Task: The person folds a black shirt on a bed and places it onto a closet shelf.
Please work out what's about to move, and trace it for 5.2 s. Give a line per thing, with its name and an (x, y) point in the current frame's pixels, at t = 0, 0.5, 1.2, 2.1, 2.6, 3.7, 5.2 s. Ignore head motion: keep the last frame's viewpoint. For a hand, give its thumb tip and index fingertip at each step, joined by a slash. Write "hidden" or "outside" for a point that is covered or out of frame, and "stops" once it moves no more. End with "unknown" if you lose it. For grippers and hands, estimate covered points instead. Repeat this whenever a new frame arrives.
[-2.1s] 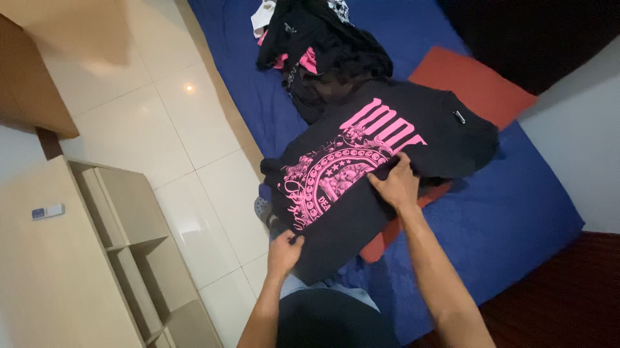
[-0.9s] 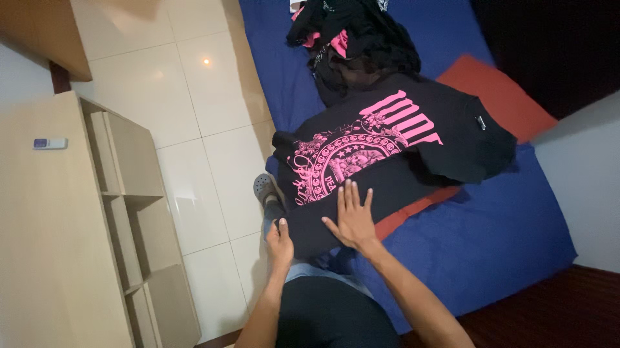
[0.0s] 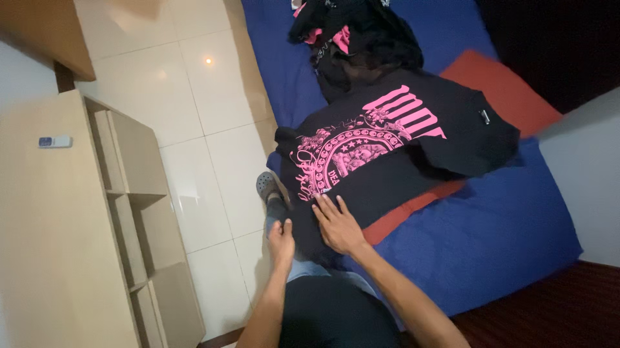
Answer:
black t-shirt with pink print: (391, 156) (394, 157) (398, 158) (404, 152) (400, 148) (402, 153) (410, 143)
left hand: (288, 221)/(287, 228) (309, 210)/(302, 204) (303, 215)/(295, 209) (372, 181)/(372, 165) (397, 162)/(393, 154) (393, 156)/(389, 151) (393, 113)/(387, 107)
right hand: (321, 226)/(315, 205) (325, 218)/(334, 191) (318, 233)/(324, 197) (376, 198)/(397, 185) (384, 178)/(402, 166) (389, 175)/(410, 170) (470, 130)/(480, 116)

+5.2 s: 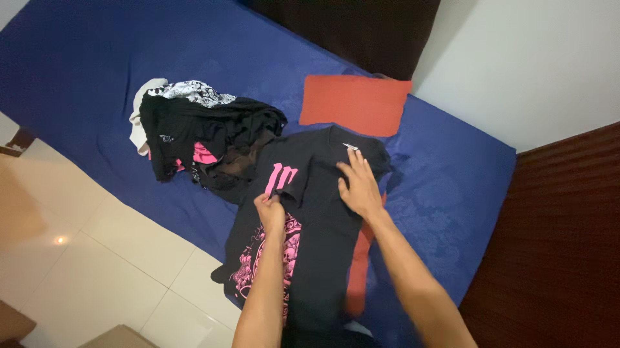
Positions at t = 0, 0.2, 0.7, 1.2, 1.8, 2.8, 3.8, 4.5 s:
left hand: (276, 196)/(269, 194) (291, 205)/(283, 201) (304, 211)/(288, 196) (281, 210)/(274, 205) (276, 207)/(266, 200) (332, 153)/(328, 146) (329, 145)/(322, 139) (362, 221)/(359, 216)
right hand: (340, 180)/(338, 163) (324, 203)/(320, 194) (320, 194)/(304, 172) (309, 202)/(308, 183) (302, 208)/(303, 186) (381, 157)/(389, 154) (387, 147)/(394, 138) (390, 149)/(392, 153)

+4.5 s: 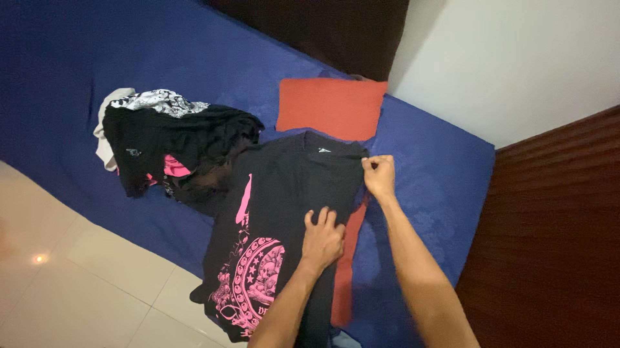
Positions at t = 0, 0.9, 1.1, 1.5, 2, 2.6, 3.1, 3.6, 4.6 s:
left hand: (342, 235)/(338, 230) (308, 213)/(299, 191) (306, 213)/(293, 191) (306, 212)/(286, 192) (305, 207)/(283, 186) (244, 171)/(241, 172) (256, 166)/(252, 166) (245, 162)/(238, 157) (258, 180)/(244, 164)
right hand: (363, 158)/(367, 161) (339, 185)/(344, 165) (324, 197)/(326, 175) (326, 183)/(319, 166) (336, 172)/(333, 149) (310, 179)/(312, 158) stops

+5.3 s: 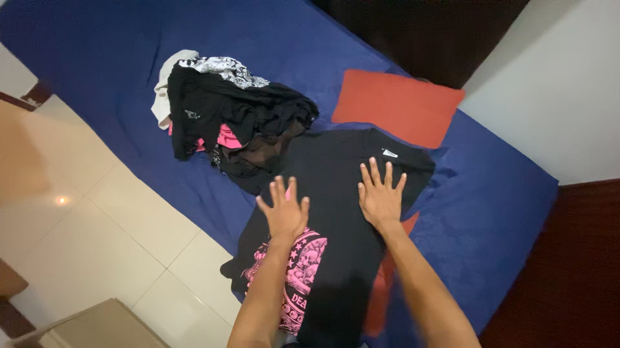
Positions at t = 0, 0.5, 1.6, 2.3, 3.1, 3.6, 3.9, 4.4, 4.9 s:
black t-shirt with pink print: (328, 222) (327, 223) (327, 232) (322, 257) (320, 275) (325, 274) (329, 265) (328, 251) (323, 237)
left hand: (306, 198)/(291, 178) (296, 213)/(291, 218) (310, 271)/(304, 269) outside/(303, 337) outside outside (314, 334)/(296, 322) (313, 280)/(297, 270) (294, 232)/(287, 234)
right hand: (360, 186)/(364, 165) (327, 222)/(320, 206) (334, 241)/(335, 219) (322, 321)/(323, 294) outside outside/(325, 327) (330, 305)/(332, 276) (328, 256)/(330, 229) (312, 202)/(316, 189)

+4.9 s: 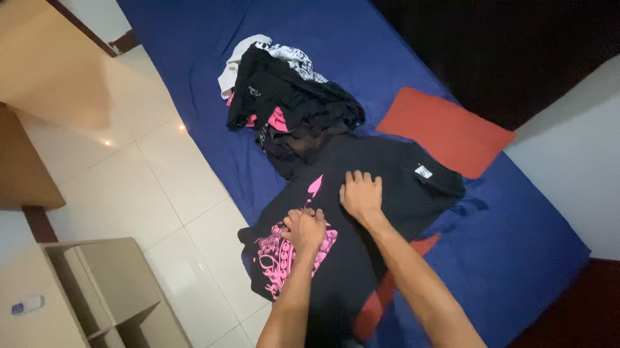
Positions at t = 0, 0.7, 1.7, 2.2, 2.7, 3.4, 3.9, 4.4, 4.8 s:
left hand: (320, 212)/(312, 212) (314, 206)/(310, 205) (382, 262)/(387, 245) (386, 265)/(392, 254) (357, 248)/(355, 234) (350, 247)/(349, 235) (352, 254)/(355, 240) (352, 252)/(347, 235) (349, 250)/(347, 241)
right hand: (343, 188)/(350, 177) (338, 150)/(336, 146) (433, 201)/(433, 183) (438, 200)/(435, 190) (377, 203)/(378, 185) (364, 224)/(383, 192) (374, 210)/(383, 186) (367, 221)/(381, 197) (357, 245)/(360, 219)

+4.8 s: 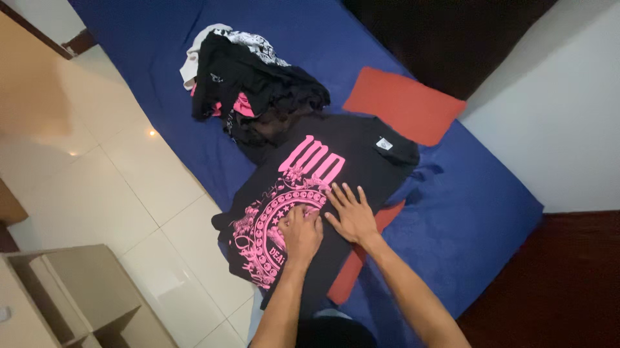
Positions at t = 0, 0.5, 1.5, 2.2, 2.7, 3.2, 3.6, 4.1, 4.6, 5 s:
black t-shirt with pink print: (319, 198) (318, 192) (315, 188) (316, 191) (306, 184) (311, 184) (308, 185) (316, 195) (319, 197) (312, 199)
left hand: (319, 219)/(316, 211) (285, 236)/(274, 218) (248, 208)/(242, 193) (238, 192)/(232, 186) (234, 196)/(231, 196) (227, 214)/(224, 214) (233, 230)/(233, 227) (256, 270)/(258, 257) (259, 277)/(261, 258) (265, 289)/(260, 267)
right hand: (327, 215)/(329, 190) (306, 217)/(301, 200) (255, 201)/(259, 186) (246, 189)/(255, 179) (255, 176)/(270, 163) (274, 166)/(279, 163) (274, 161)/(283, 156) (304, 187)/(308, 188) (315, 198)/(320, 197) (263, 238)/(260, 219)

